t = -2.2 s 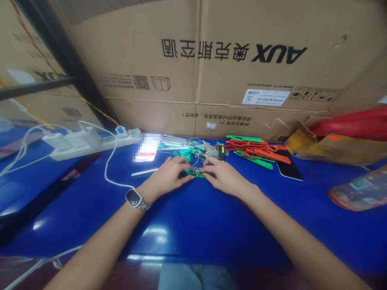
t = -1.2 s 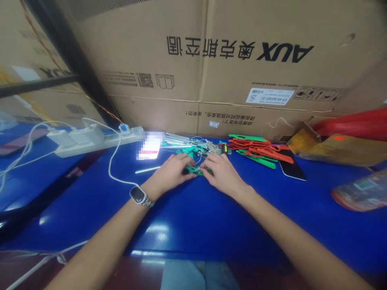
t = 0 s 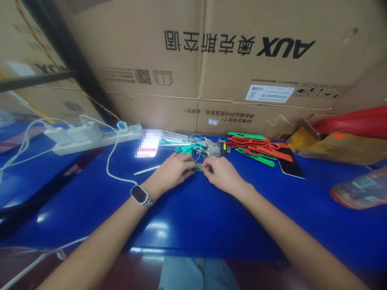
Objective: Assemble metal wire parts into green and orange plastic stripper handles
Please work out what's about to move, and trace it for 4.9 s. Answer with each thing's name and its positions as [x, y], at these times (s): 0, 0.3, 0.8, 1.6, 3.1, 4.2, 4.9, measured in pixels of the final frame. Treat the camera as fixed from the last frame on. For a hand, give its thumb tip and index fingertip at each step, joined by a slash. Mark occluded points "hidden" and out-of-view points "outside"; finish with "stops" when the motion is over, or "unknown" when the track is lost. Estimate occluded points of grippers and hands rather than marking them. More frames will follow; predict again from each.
green handle shell with metal tube: [198, 169] [199, 168] [199, 169] [199, 170] [190, 171] stops
left hand: [194, 172]/[198, 170] [194, 172]/[196, 172] [194, 172]/[194, 174] [194, 172]/[194, 175] [176, 167]/[181, 165] [186, 164]/[185, 166] [182, 166]/[184, 168]

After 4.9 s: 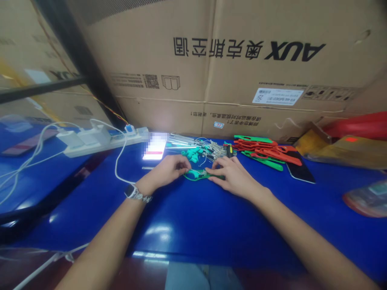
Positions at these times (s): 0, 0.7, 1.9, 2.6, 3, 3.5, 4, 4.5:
left hand: [189, 169]/[190, 171] [187, 171]/[190, 176] [199, 181]/[193, 177] stops
right hand: [209, 179]/[205, 173] [210, 179]/[205, 173] [207, 174]/[204, 167] [209, 174]/[211, 178] [211, 175]/[212, 179] [209, 184]/[203, 179] [212, 182]/[202, 174] [214, 176]/[208, 173]

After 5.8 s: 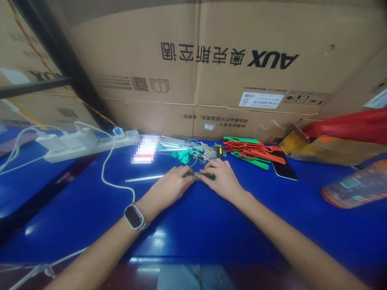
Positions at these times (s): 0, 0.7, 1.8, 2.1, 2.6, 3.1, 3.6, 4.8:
green handle shell with metal tube: [198, 176] [199, 176] [201, 179] [200, 178] [199, 178] [198, 178] [191, 177] [189, 179]
left hand: [194, 181]/[196, 182] [193, 181]/[197, 178] [194, 181]/[194, 184] [194, 182]/[196, 183] [194, 182]/[197, 181] [193, 183]/[195, 179] [181, 184]/[182, 174] [176, 172]/[170, 175]

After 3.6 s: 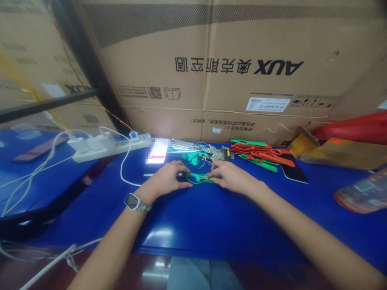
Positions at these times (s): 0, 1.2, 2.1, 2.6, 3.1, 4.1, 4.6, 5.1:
green handle cover half: [249, 143] [249, 143] [249, 143] [249, 143] [249, 143] [247, 140] [233, 150] [199, 173]
left hand: [191, 184]/[192, 174] [186, 172]/[181, 175] [197, 181]/[193, 171] [196, 156]/[199, 156] [204, 162]/[203, 165] [233, 139]/[238, 141] [221, 145]/[226, 144] [173, 159]/[183, 157]
right hand: [211, 179]/[207, 179] [209, 183]/[203, 176] [210, 182]/[203, 174] [212, 177]/[207, 165] [219, 168]/[215, 169] [251, 142]/[246, 139] [233, 150]/[229, 144] [200, 180]/[196, 170]

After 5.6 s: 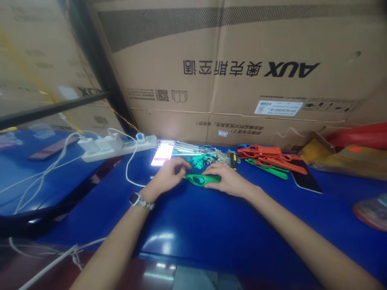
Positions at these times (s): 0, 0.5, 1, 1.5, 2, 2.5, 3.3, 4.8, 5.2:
green handle shell with metal tube: [198, 182] [199, 182] [199, 182] [199, 181] [203, 181] [206, 181] [206, 174] [216, 164] [214, 170]
green handle cover half: [203, 179] [203, 178] [202, 178] [202, 178] [207, 178] [211, 178] [211, 174] [223, 160] [219, 166]
left hand: [185, 169]/[191, 169] [194, 183]/[195, 175] [199, 189]/[196, 177] [201, 187]/[199, 177] [203, 187]/[200, 177] [204, 184]/[203, 179] [201, 174]/[199, 163] [232, 164]/[219, 171] [224, 173]/[217, 176]
right hand: [205, 187]/[201, 177] [204, 186]/[200, 176] [203, 186]/[198, 176] [203, 185]/[198, 176] [210, 184]/[209, 179] [211, 185]/[211, 180] [213, 180]/[217, 181] [235, 157]/[234, 168] [228, 158]/[226, 165]

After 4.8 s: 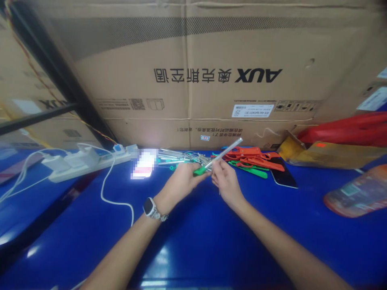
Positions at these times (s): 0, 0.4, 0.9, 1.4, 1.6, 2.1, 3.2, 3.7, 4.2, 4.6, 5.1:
green handle shell with metal tube: [199, 171] [198, 177] [197, 176] [199, 177] [198, 176] [196, 177] [197, 177] [197, 177] [196, 177] [196, 172] [194, 183]
green handle cover half: [200, 169] [198, 175] [197, 175] [199, 176] [198, 174] [196, 176] [197, 176] [197, 176] [196, 176] [196, 171] [196, 185]
left hand: [211, 171]/[199, 180] [205, 180]/[199, 183] [204, 179]/[202, 184] [205, 179]/[203, 181] [205, 179]/[202, 180] [205, 181]/[201, 183] [202, 180]/[200, 181] [203, 179]/[202, 180] [203, 178]/[201, 181] [204, 171]/[202, 179] [187, 156]/[190, 163]
right hand: [212, 165]/[213, 175] [206, 166]/[206, 172] [207, 166]/[208, 171] [207, 165]/[211, 172] [215, 160]/[215, 167] [209, 164]/[209, 168] [205, 165]/[209, 169] [204, 165]/[208, 171] [203, 166]/[206, 173] [203, 165]/[205, 169] [188, 185]/[190, 189]

